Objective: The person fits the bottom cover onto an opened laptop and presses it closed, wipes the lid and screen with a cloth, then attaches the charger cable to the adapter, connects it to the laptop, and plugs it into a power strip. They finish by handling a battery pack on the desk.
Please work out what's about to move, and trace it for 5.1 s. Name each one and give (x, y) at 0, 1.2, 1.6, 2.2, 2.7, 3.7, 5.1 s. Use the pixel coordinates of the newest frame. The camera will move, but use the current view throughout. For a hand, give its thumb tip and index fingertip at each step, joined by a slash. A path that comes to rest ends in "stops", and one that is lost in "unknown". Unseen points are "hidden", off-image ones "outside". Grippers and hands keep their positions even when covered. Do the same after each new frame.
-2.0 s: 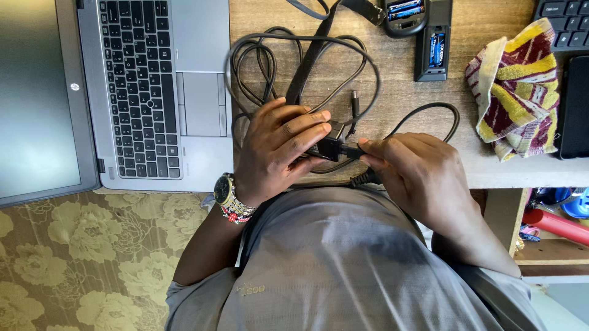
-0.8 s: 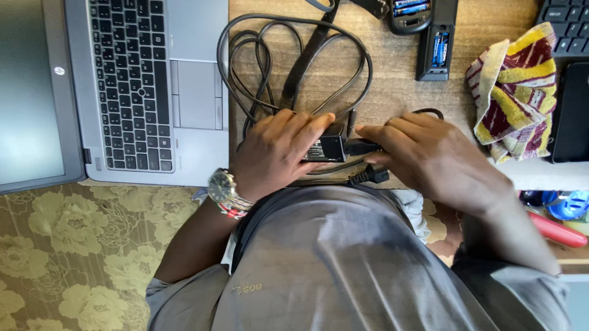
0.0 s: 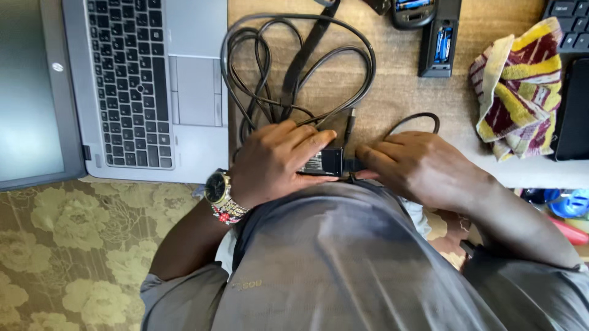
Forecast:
black laptop power adapter with attached charging lead: (318, 162) (199, 88) outside outside outside outside outside
black mains power cord with plug: (419, 116) (397, 108) (238, 43) outside outside outside (306, 6)
left hand: (338, 184)/(335, 129) (260, 127)/(197, 46) outside outside outside outside outside
right hand: (369, 175)/(369, 154) (387, 129)/(377, 125) (244, 60)/(233, 14) outside outside outside outside

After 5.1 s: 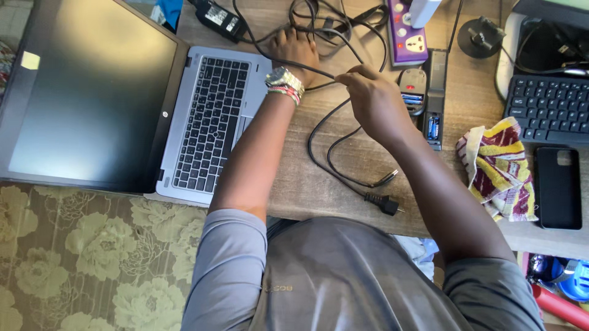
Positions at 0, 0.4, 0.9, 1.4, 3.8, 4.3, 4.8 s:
black mains power cord with plug: (341, 97) (345, 99) (352, 105) (269, 130) stops
left hand: (313, 43)/(300, 33) (320, 72)/(305, 76) (308, 84)/(310, 84) (299, 43)/(297, 43) (222, 172)/(218, 161) stops
right hand: (350, 85)/(340, 77) (349, 81)/(343, 73) (355, 108)/(346, 92) (405, 181)/(395, 163) unknown

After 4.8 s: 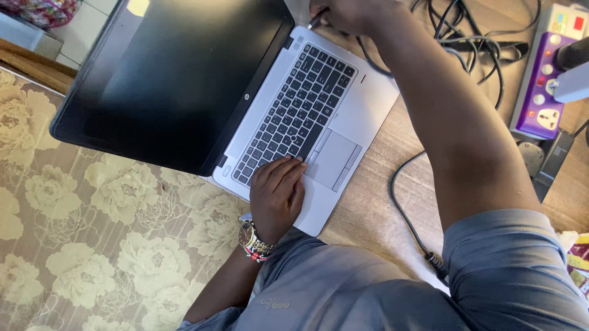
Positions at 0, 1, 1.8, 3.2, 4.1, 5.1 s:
black laptop power adapter with attached charging lead: hidden (372, 3) outside outside stops
black mains power cord with plug: (396, 173) (396, 173) (396, 173) (396, 173) (490, 177) (491, 173)
left hand: (302, 177)/(304, 164) (302, 178)/(304, 164) (302, 178)/(305, 164) (345, 158)/(346, 133) (414, 39)/(415, 5) (471, 120)/(473, 116)
right hand: (314, 16)/(313, 13) outside (317, 7)/(308, 12) (387, 182)/(382, 158) (450, 283)/(462, 249) (490, 280)/(503, 267)

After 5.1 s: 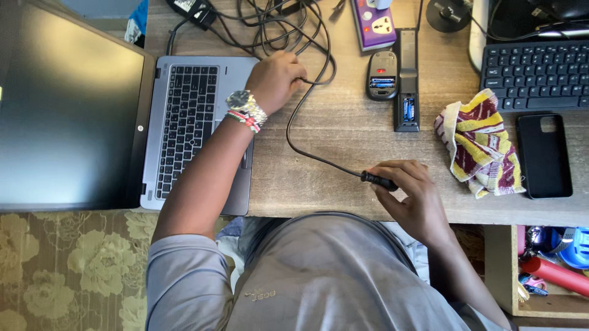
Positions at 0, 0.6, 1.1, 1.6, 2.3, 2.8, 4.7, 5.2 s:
black mains power cord with plug: (299, 106) (291, 111) (273, 90) (305, 48) (262, 51) (292, 100) (381, 86) (352, 98)
left hand: (303, 80)/(303, 76) outside/(194, 0) (246, 17)/(242, 15) (250, 38)/(250, 39) (276, 72)/(275, 59) (200, 5)/(213, 4) (274, 4)/(263, 10) outside/(253, 10)
right hand: (374, 189)/(372, 172) (389, 175)/(394, 162) (388, 141)/(380, 129) (337, 130)/(341, 126) (294, 80)/(288, 80) (315, 88)/(309, 94) (586, 230)/(570, 234) (563, 257)/(554, 251)

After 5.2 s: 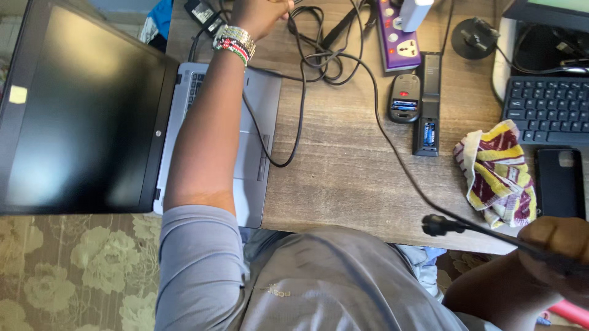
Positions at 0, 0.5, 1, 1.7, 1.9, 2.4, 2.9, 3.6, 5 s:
black laptop power adapter with attached charging lead: (204, 16) (191, 26) (176, 31) (148, 13) (140, 7) hidden hidden hidden hidden
black mains power cord with plug: (377, 110) (366, 97) (307, 62) (282, 79) (270, 119) (275, 99) (292, 52) (290, 83) (265, 61)
left hand: (292, 4)/(286, 14) (198, 3)/(187, 9) (201, 13)/(190, 14) unknown
right hand: (582, 290)/(571, 283) (331, 216)/(316, 205) (288, 192)/(280, 183) (266, 124)/(270, 115) (243, 78)/(245, 59) (238, 53)/(230, 39) (233, 86)/(233, 67) (260, 38)/(255, 7) (270, 50)/(270, 44)

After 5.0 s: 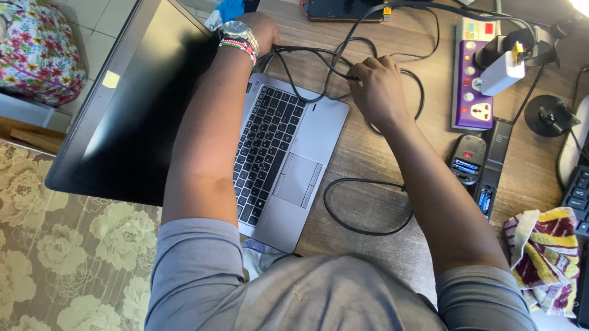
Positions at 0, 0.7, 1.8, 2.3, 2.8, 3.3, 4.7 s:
black mains power cord with plug: (345, 95) (343, 96) (346, 128) (347, 122) (341, 94) (353, 89) hidden
left hand: (262, 37)/(270, 36) (261, 44)/(263, 39) (261, 23)/(260, 20) (279, 46)/(280, 41) (259, 23)/(263, 20) (298, 14)/(296, 11) unknown
right hand: (352, 83)/(352, 76) (352, 83)/(351, 76) (354, 84)/(351, 80) (358, 77)/(353, 72) (358, 77)/(359, 71) (367, 83)/(369, 76) (394, 64)/(387, 53)

